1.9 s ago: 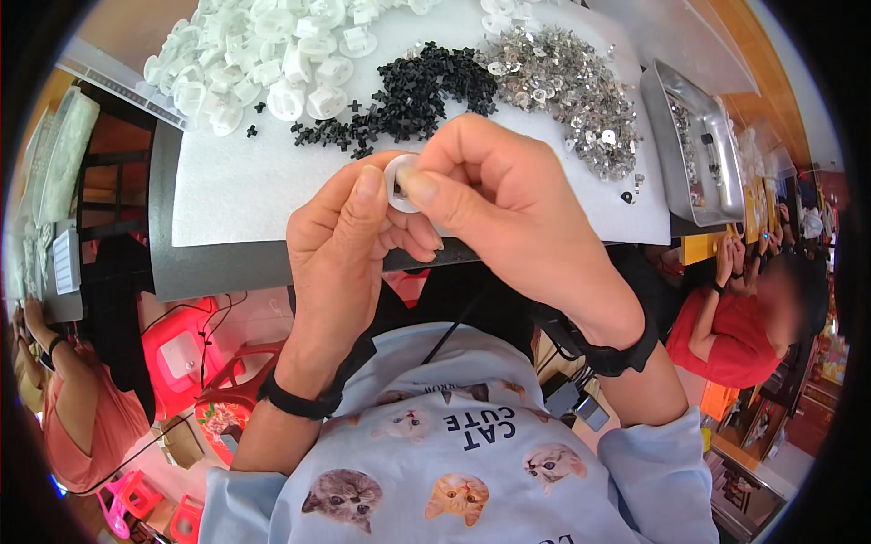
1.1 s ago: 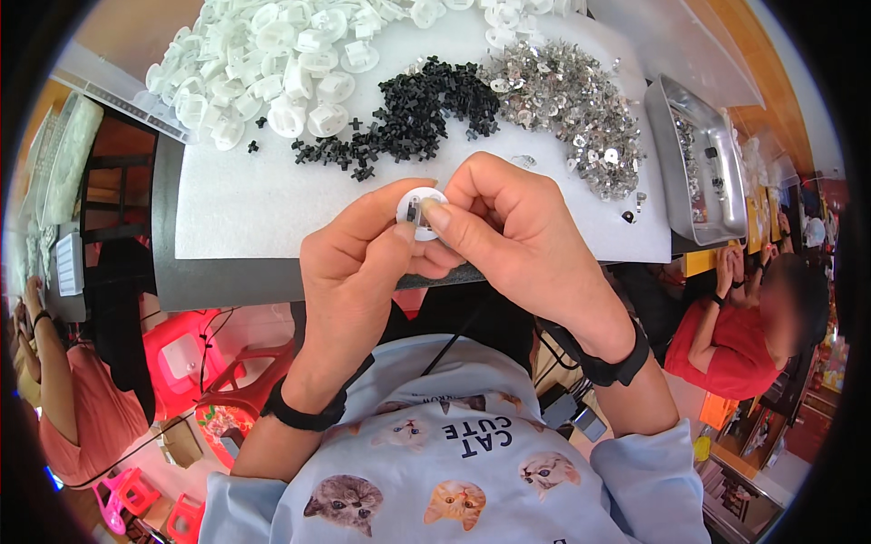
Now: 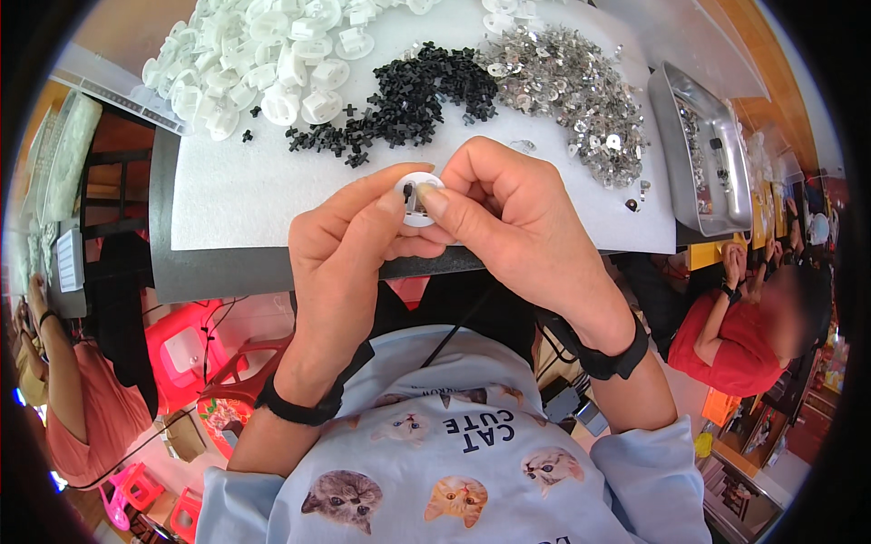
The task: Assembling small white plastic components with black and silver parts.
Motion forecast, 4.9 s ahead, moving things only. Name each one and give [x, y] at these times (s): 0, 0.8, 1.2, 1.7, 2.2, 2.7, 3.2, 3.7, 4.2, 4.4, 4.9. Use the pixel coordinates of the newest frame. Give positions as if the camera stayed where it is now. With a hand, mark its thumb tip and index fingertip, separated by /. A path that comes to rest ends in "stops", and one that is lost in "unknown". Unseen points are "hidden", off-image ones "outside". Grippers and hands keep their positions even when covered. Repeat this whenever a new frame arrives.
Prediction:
left hand: [395, 197]/[424, 167] [383, 182]/[419, 162] [367, 185]/[416, 164] [358, 176]/[419, 180] [362, 170]/[423, 207] [372, 161]/[425, 218] [376, 159]/[425, 224] [377, 160]/[422, 221] [379, 162]/[424, 225] [384, 164]/[424, 227] [374, 160]/[423, 224]
right hand: [434, 195]/[456, 212] [433, 184]/[457, 209] [434, 185]/[446, 221] [451, 185]/[440, 171] [437, 190]/[447, 183] [447, 188]/[460, 181] [456, 194]/[462, 184] [446, 192]/[458, 183] [446, 191]/[459, 186] [447, 193]/[461, 188] [440, 183]/[457, 177]

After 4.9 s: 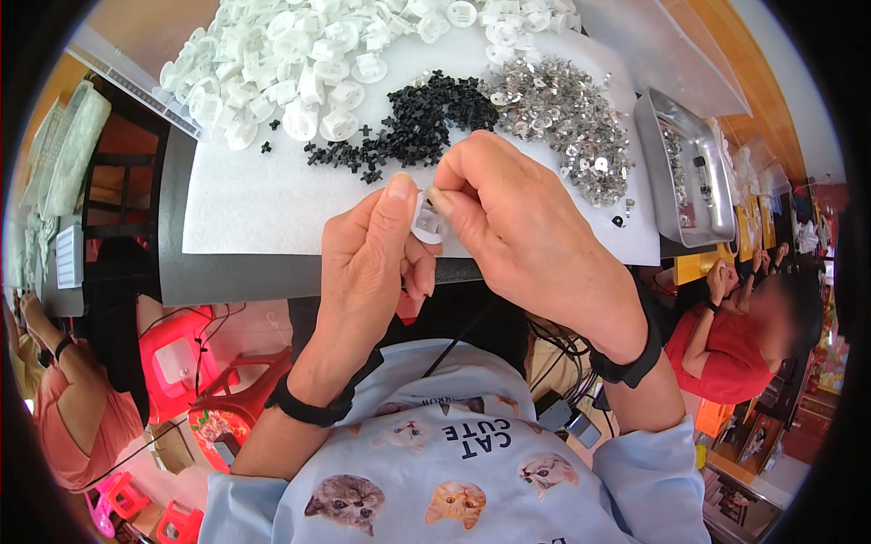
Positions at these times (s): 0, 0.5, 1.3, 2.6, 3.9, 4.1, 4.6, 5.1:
white round plastic housing with black and metal inserts: [430, 218] [429, 218] [433, 218] [438, 225] [447, 222] [447, 223] stops
left hand: [392, 176]/[431, 237] [396, 173]/[433, 238] [400, 181]/[439, 219] [417, 217]/[447, 210] [437, 216]/[456, 201] [435, 218]/[456, 202] [435, 218]/[454, 203] [436, 226]/[455, 213]
right hand: [450, 199]/[465, 194] [457, 199]/[464, 195] [440, 193]/[461, 194] [454, 225]/[472, 231] [461, 220]/[474, 226] [463, 221]/[476, 227] stops

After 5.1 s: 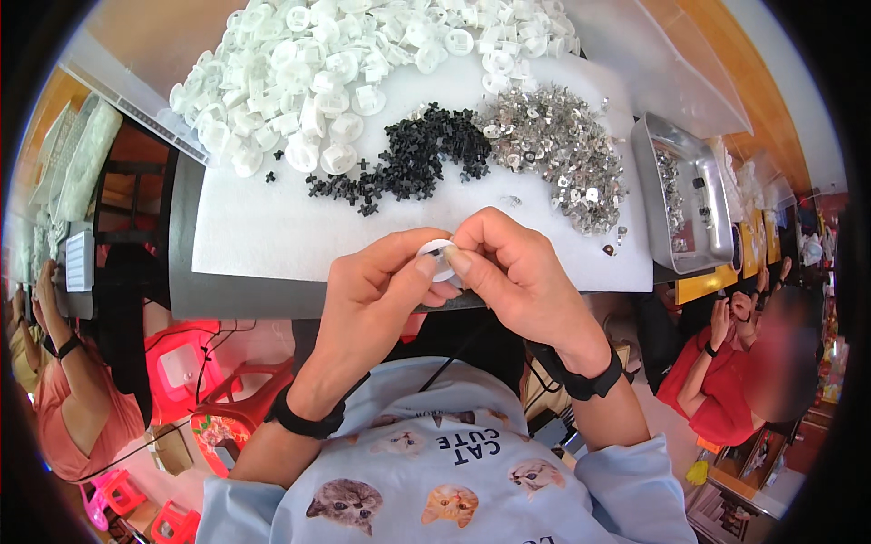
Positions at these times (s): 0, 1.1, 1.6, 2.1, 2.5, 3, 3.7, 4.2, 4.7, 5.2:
white round plastic housing with black and metal inserts: [438, 260] [714, 20] hidden hidden hidden hidden hidden hidden hidden hidden
white round plastic housing: hidden hidden hidden hidden [446, 61] [406, 202] [435, 208] [451, 288] [442, 237] [451, 236]
left hand: [427, 257]/[447, 244] [441, 262]/[452, 240] [448, 259]/[458, 243] [448, 265]/[461, 247] [422, 236]/[448, 222] [373, 186]/[424, 189] [414, 223]/[431, 180] [434, 252]/[460, 266] [412, 217]/[452, 215] [427, 216]/[459, 218]
right hand: [456, 258]/[468, 263] [736, 46]/[735, 36] [470, 53]/[464, 53] [438, 61]/[442, 59] [471, 68]/[463, 67] [453, 254]/[437, 215] [466, 245]/[469, 266] [466, 281]/[484, 279] [608, 210]/[618, 192] [574, 179]/[577, 151]

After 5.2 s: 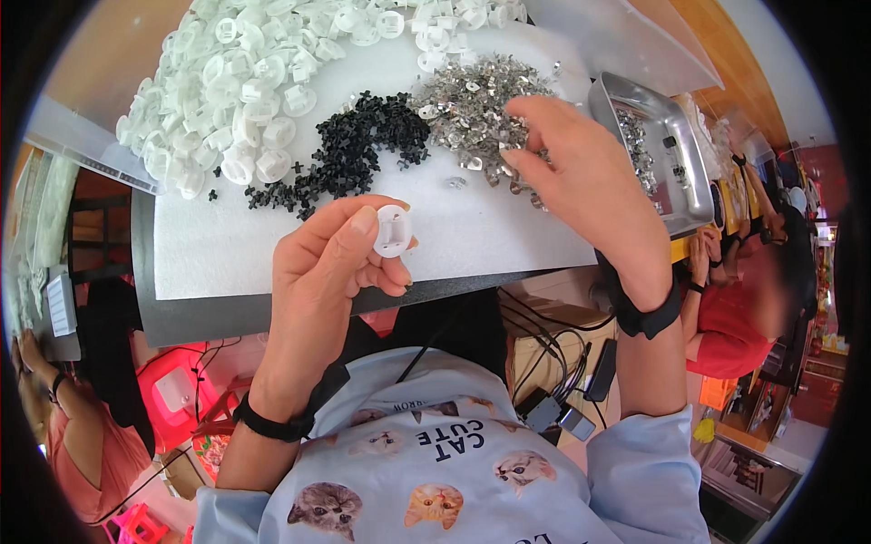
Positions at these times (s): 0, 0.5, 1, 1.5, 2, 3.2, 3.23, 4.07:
white round plastic housing: [391, 231] [376, 232] [379, 232] [377, 234] [375, 236] [383, 237] [384, 237] [330, 229]
small silver metal clip: hidden hidden hidden [384, 222] [376, 235] [383, 237] [384, 237] [330, 231]
left hand: [360, 214]/[399, 210] [340, 214]/[385, 209] [335, 213]/[384, 207] [340, 221]/[383, 212] [340, 223]/[381, 214] [355, 232]/[383, 210] [355, 232]/[384, 210] [285, 228]/[326, 200]
right hand: [525, 151]/[525, 121] [491, 206]/[490, 200] [472, 206]/[480, 203] [402, 239]/[411, 230] [411, 262]/[392, 240] [392, 247]/[392, 250] [393, 247]/[393, 251] [448, 197]/[436, 181]

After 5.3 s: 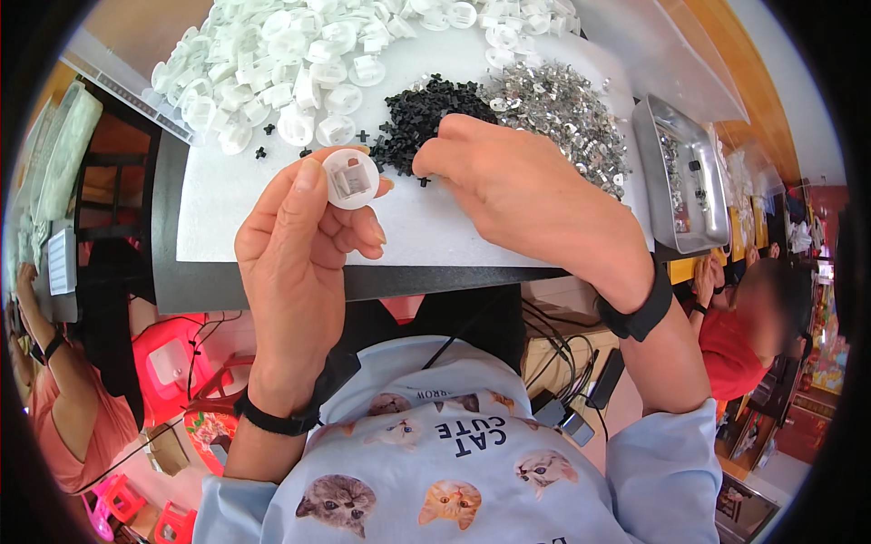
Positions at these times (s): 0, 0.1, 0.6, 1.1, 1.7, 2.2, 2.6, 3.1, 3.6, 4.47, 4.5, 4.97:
white round plastic housing: hidden hidden [345, 190] [371, 203] [421, 208] [426, 211] [424, 214] [424, 226] [422, 217] [432, 225] [433, 226] [449, 232]
small silver metal clip: hidden hidden [348, 190] [372, 205] [422, 210] [427, 213] [424, 216] [425, 229] [422, 222] [433, 231] [434, 232] [450, 236]
small black cross-shaped plastic piece: [423, 180] [423, 179] hidden hidden [481, 182] [468, 191] [456, 194] [427, 207] [426, 210] [425, 215] [425, 215] [442, 227]
right hand: [461, 178]/[445, 172] [461, 182]/[445, 173] [441, 206]/[434, 198] [458, 185]/[464, 192] [503, 172]/[481, 180] [489, 173]/[473, 190] [470, 177]/[470, 206] [445, 197]/[467, 206] [439, 192]/[455, 186] [434, 209]/[455, 189] [442, 206]/[464, 191] [459, 224]/[477, 247]

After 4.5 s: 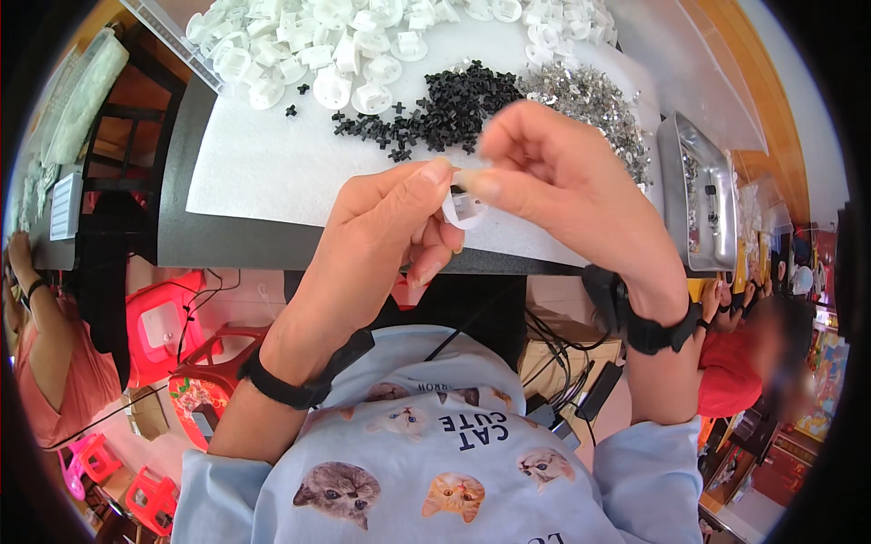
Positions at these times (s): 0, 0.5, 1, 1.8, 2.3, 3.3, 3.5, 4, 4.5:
white round plastic housing: [464, 203] [476, 212] [468, 217] [584, 218] [707, 102] hidden hidden hidden hidden
small silver metal clip: [464, 208] [477, 217] [470, 221] [585, 224] hidden hidden hidden hidden hidden
small black cross-shaped plastic piece: [457, 190] [470, 207] [463, 210] [580, 209] [707, 96] hidden hidden hidden hidden
left hand: [430, 161]/[453, 225] [452, 202]/[484, 199] [453, 215]/[482, 207] [75, 456]/[89, 454] unknown
right hand: [476, 183]/[496, 174] [489, 206]/[502, 232] [484, 215]/[501, 238] [599, 222]/[606, 245] [722, 120]/[712, 139] [559, 42]/[552, 40] [541, 36]/[540, 34] [535, 54]/[529, 51] [537, 55]/[546, 53]

